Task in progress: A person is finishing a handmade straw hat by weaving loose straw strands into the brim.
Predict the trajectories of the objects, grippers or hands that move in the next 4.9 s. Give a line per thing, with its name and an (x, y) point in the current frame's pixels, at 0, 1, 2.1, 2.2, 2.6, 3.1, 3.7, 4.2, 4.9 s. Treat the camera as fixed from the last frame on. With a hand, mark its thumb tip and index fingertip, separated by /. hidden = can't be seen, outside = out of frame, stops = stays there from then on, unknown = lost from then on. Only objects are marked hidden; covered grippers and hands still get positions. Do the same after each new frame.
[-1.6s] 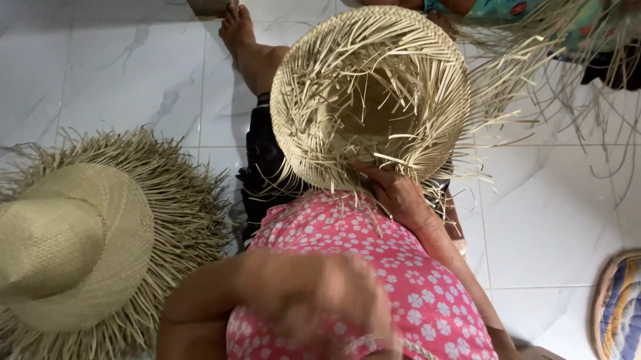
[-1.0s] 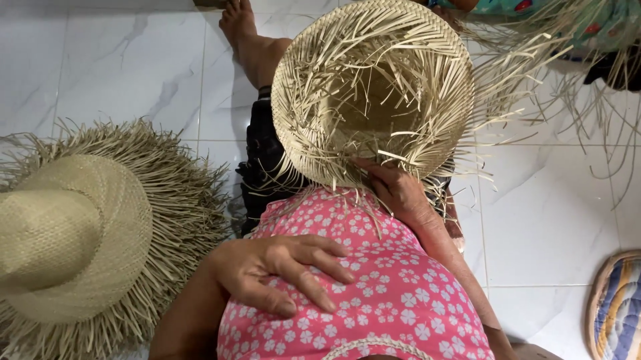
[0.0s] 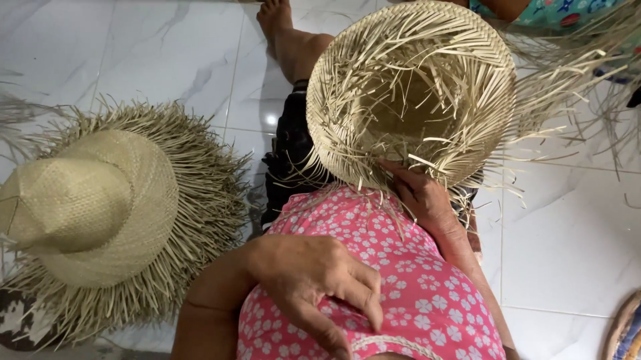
unfinished straw hat with loose inner strands: (411, 96) (403, 109) (395, 129) (395, 129) (395, 133) (392, 132) (391, 126) (394, 121) (399, 130)
left hand: (339, 355)/(369, 329) (314, 153)/(311, 152) (309, 183)/(308, 161) (310, 181)/(308, 158) (308, 169)/(310, 159) (313, 172)/(311, 163) (304, 177)/(315, 164) (307, 177)/(318, 166) (309, 182)/(318, 162)
right hand: (399, 185)/(384, 164) (388, 193)/(376, 179) (339, 189)/(328, 176) (338, 189)/(327, 176) (338, 189)/(325, 177) (338, 186)/(324, 177) (335, 188)/(325, 179) (336, 188)/(331, 181) (330, 186)/(329, 179)

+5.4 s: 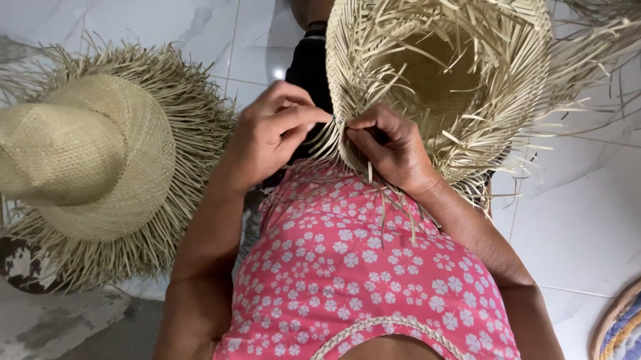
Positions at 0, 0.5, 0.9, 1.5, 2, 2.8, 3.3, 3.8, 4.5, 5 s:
unfinished straw hat with loose inner strands: (439, 76) (435, 74) (433, 75) (432, 73) (433, 74) (430, 74) stops
left hand: (312, 124)/(325, 119) (324, 140)/(324, 125) (323, 133)/(319, 129) (322, 124)/(321, 119) (324, 123)/(325, 119) (327, 126)/(324, 129) (321, 132)/(319, 144) (326, 122)/(328, 132) (322, 117)/(324, 121) (320, 110)/(322, 123)
right hand: (353, 134)/(350, 130) (346, 137)/(347, 129) (345, 137)/(345, 130) (345, 137)/(345, 131) (345, 138)/(346, 131) (344, 140)/(342, 132) (345, 135)/(339, 125) (355, 146)/(334, 126) (382, 163)/(353, 139) (390, 137)/(371, 116)

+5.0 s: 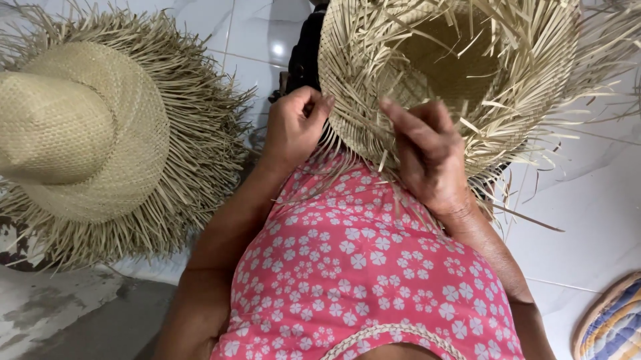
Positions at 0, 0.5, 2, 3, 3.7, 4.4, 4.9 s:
left hand: (328, 97)/(329, 111) (335, 108)/(332, 95) (336, 118)/(343, 100) (316, 183)/(318, 189) (343, 133)/(344, 127) (339, 117)/(341, 111) (338, 117)/(344, 108)
right hand: (402, 131)/(384, 107) (365, 137)/(354, 122) (363, 138)/(355, 123) (367, 133)/(367, 132) (362, 133)/(363, 126) stops

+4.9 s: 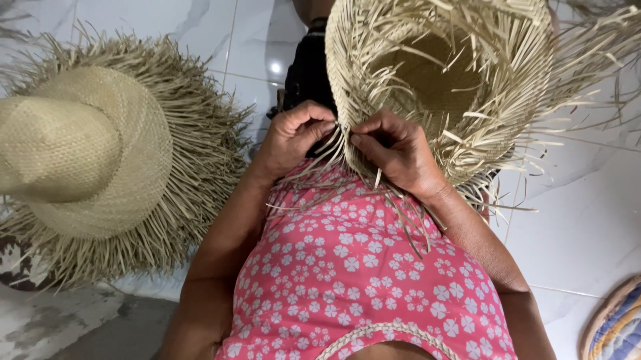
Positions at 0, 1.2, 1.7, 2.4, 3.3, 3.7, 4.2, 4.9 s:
unfinished straw hat with loose inner strands: (439, 76) (438, 82) (438, 80) (436, 82) (430, 47) (419, 39) (415, 27) (425, 24)
small metal weaving tool: (348, 129) (350, 131) (350, 131) hidden hidden hidden (354, 101) (342, 88)
left hand: (331, 127)/(336, 119) (335, 129)/(338, 125) (335, 128)/(338, 125) (343, 129)/(334, 134) (320, 78)/(318, 83) (315, 68)/(313, 74) (313, 67)/(311, 72) (324, 80)/(323, 83)
right hand: (354, 143)/(353, 136) (354, 145)/(355, 137) (355, 144)/(356, 135) (354, 146)/(349, 136) (323, 96)/(321, 86) (322, 94)/(307, 73) (346, 112)/(353, 71) (335, 86)/(333, 76)

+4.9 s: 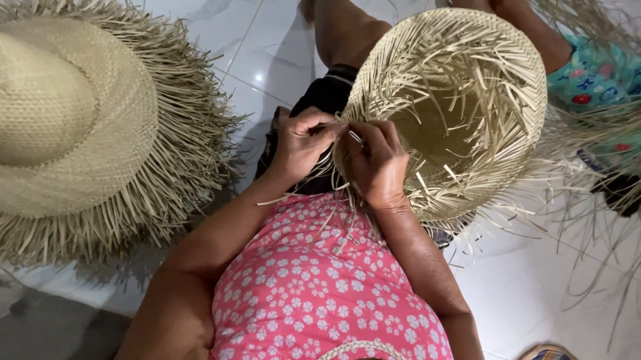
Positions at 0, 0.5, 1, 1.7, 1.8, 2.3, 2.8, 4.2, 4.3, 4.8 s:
unfinished straw hat with loose inner strands: (444, 113) (451, 119) (450, 118) (447, 132) (448, 135) (445, 137) (444, 133) (448, 128) stops
left hand: (344, 126)/(341, 128) (338, 127)/(342, 126) (331, 121)/(330, 126) (332, 128)/(336, 126) (335, 129)/(338, 126) (330, 126)/(333, 127) (331, 125)/(339, 123) (339, 131)/(341, 131) (338, 113)/(351, 108) (337, 115)/(343, 118)
right hand: (351, 134)/(353, 126) (346, 139)/(347, 140) (343, 147)/(348, 148) (355, 148)/(352, 141) (355, 146)/(353, 140) (358, 147)/(355, 142) (359, 146)/(355, 141) (357, 148)/(354, 146) stops

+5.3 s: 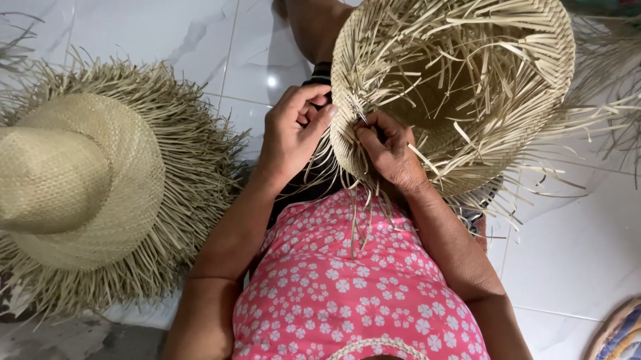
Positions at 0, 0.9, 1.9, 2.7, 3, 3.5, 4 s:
unfinished straw hat with loose inner strands: (451, 88) (454, 90) (437, 87) (433, 82) (427, 80) (431, 93) (437, 97)
left hand: (335, 109)/(328, 90) (306, 129)/(314, 129) (463, 137)/(436, 125) (452, 145)/(427, 143) (450, 124)/(443, 123) (379, 117)/(404, 117) (353, 135)/(336, 145)
right hand: (359, 134)/(355, 132) (365, 137)/(361, 136) (423, 160)/(433, 123) (435, 146)/(441, 126) (418, 111)/(422, 98) (410, 111)/(402, 116) (403, 119)/(408, 103)

